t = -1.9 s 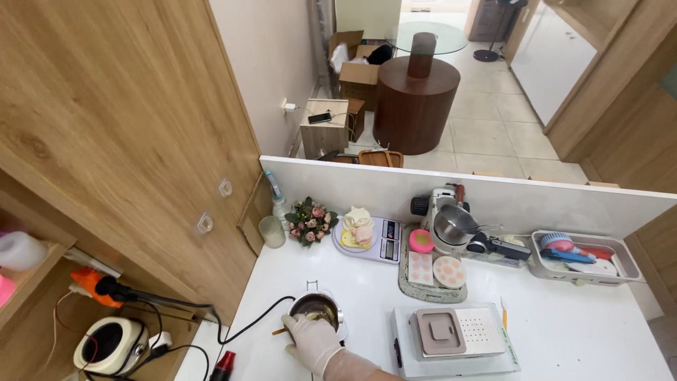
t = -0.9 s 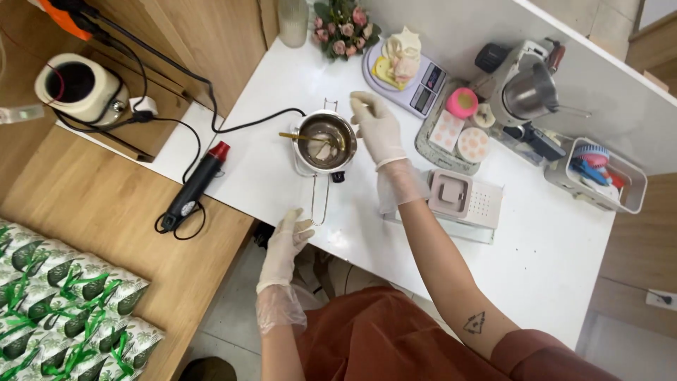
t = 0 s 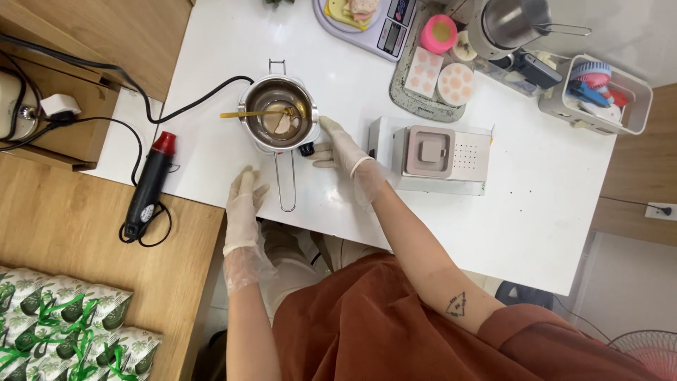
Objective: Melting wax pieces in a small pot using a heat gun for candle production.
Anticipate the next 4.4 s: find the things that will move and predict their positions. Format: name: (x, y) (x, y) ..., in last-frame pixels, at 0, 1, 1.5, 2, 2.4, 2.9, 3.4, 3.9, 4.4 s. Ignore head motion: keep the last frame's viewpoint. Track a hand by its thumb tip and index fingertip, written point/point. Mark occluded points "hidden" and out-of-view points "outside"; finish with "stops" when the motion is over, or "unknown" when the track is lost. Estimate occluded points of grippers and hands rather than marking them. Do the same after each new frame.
small steel melting pot with wire handle: (278, 113) (285, 114) (291, 154) (301, 181) (301, 181) (301, 174) (297, 175) (287, 156) (287, 156)
gold stirring spoon: (257, 113) (257, 113) (257, 113) (257, 113) (257, 113) (249, 178) (298, 189) (292, 175) (291, 190)
white electric hot plate with black knob: (281, 146) (287, 145) (294, 181) (301, 202) (282, 193) stops
left hand: (248, 175)/(252, 168) (261, 141)/(260, 135) (270, 179)/(268, 171) (268, 208)/(270, 200) (275, 248)/(283, 233) (312, 249)/(280, 233) (305, 248)/(285, 231) (308, 322)/(261, 289) outside
right hand: (323, 118)/(317, 123) (323, 125)/(316, 137) (328, 157)/(318, 167) (341, 179)/(331, 180) (353, 184)/(349, 178) (248, 187)/(252, 171) (290, 171)/(296, 168) (304, 162)/(302, 164) (279, 196)/(281, 192)

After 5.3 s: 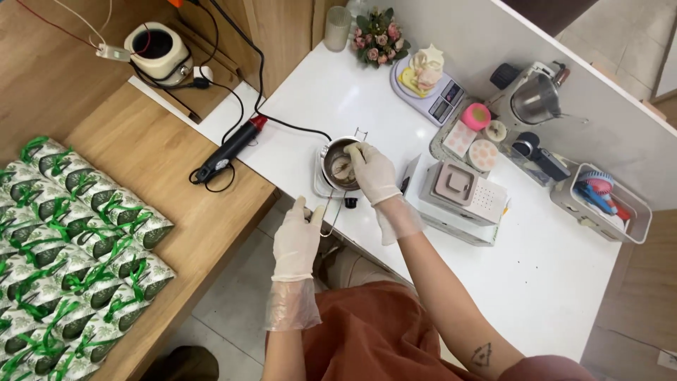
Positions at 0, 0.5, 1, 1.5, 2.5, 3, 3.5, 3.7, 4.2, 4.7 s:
gold stirring spoon: (348, 164) (364, 170) (365, 169) (356, 165) (352, 161) (354, 164) (356, 163) stops
left hand: (323, 208)/(301, 195) (334, 204)/(347, 212) (334, 205)/(351, 213) (334, 204)/(351, 210) stops
right hand: (352, 148)/(350, 149) (381, 151)/(374, 157) (369, 152)/(366, 159) (358, 148)/(357, 157) (347, 149)/(349, 160) (350, 151)/(352, 163) (356, 151)/(356, 161) (360, 145)/(361, 159) (354, 150)/(357, 163) (358, 143)/(358, 158)

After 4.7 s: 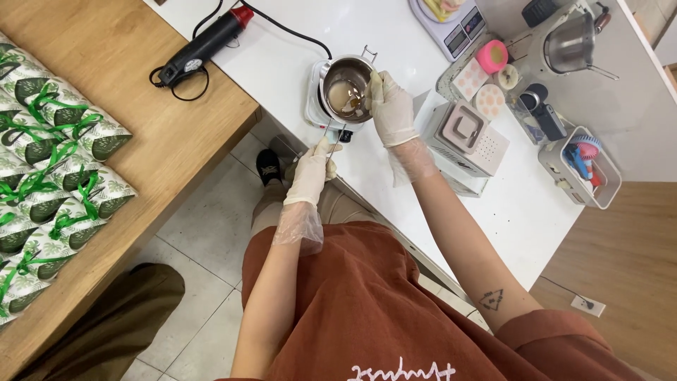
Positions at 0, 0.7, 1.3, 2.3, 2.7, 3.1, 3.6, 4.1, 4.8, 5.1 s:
right hand: (372, 73)/(368, 93) (370, 82)/(369, 98) (371, 86)/(368, 95) (371, 75)/(363, 93) (368, 76)/(361, 93) (369, 78)/(365, 94) (364, 81)/(363, 96) (363, 79)/(361, 96) (358, 82)/(358, 94) (359, 84)/(358, 97)

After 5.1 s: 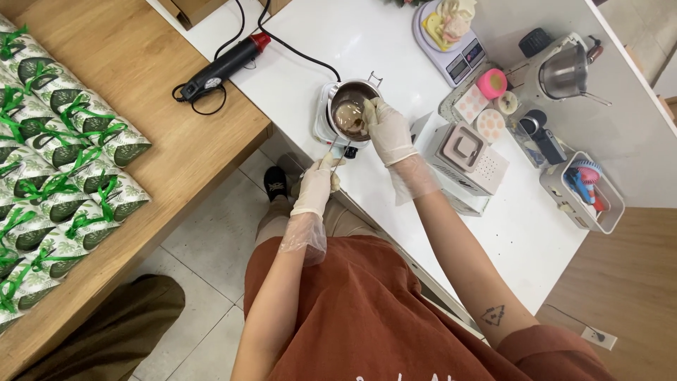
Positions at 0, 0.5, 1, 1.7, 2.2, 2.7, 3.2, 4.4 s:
gold stirring spoon: (362, 122) (368, 116) (367, 118) (358, 113) (359, 117) (360, 116) (362, 117) (375, 118)
left hand: (329, 154)/(343, 162) (329, 152)/(344, 161) (327, 153)/(342, 162) (325, 153)/(340, 161) (327, 153)/(342, 161) (326, 152)/(341, 162) (328, 153)/(342, 162) (283, 154)/(267, 130)
right hand: (367, 101)/(366, 113) (374, 99)/(373, 110) (372, 95)/(371, 113) (363, 88)/(360, 107) (365, 96)/(363, 112) (365, 99)/(363, 113) (368, 94)/(366, 110) (408, 148)/(409, 141)

